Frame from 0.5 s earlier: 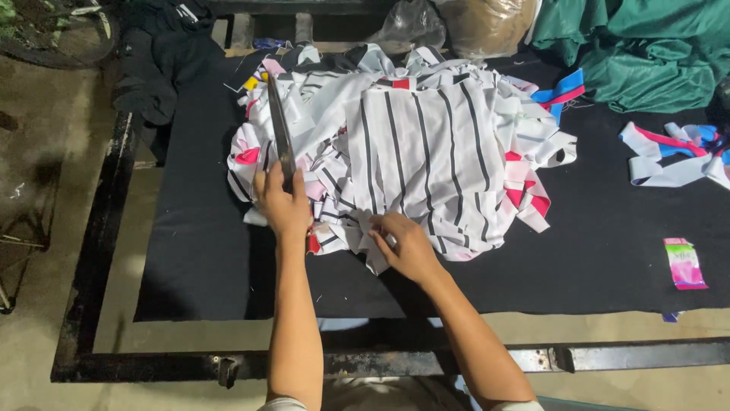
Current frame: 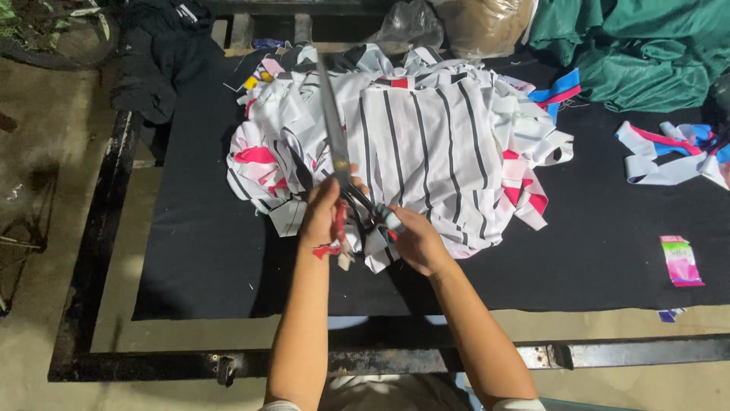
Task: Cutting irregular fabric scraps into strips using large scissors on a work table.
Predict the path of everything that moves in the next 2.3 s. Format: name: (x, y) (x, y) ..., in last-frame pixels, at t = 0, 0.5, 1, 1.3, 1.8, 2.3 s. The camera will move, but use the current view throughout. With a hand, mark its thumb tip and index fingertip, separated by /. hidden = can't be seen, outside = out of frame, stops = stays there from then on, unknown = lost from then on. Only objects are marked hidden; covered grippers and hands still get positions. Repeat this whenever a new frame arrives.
large tailor scissors: (342, 175) (389, 205) (428, 204) (416, 232) (405, 247) (395, 243)
white fabric with black stripes: (424, 163) (424, 163) (424, 163) (422, 162) (418, 164) (407, 169)
left hand: (335, 176)/(356, 167) (382, 207)/(400, 202) (344, 158)/(341, 156) (359, 136)/(351, 143) (345, 141)/(340, 137) (340, 160)/(337, 158)
right hand: (393, 211)/(379, 205) (393, 261)/(386, 251) (403, 249)/(414, 256) (412, 273)/(411, 280) (417, 283)/(410, 295) (406, 275)/(403, 286)

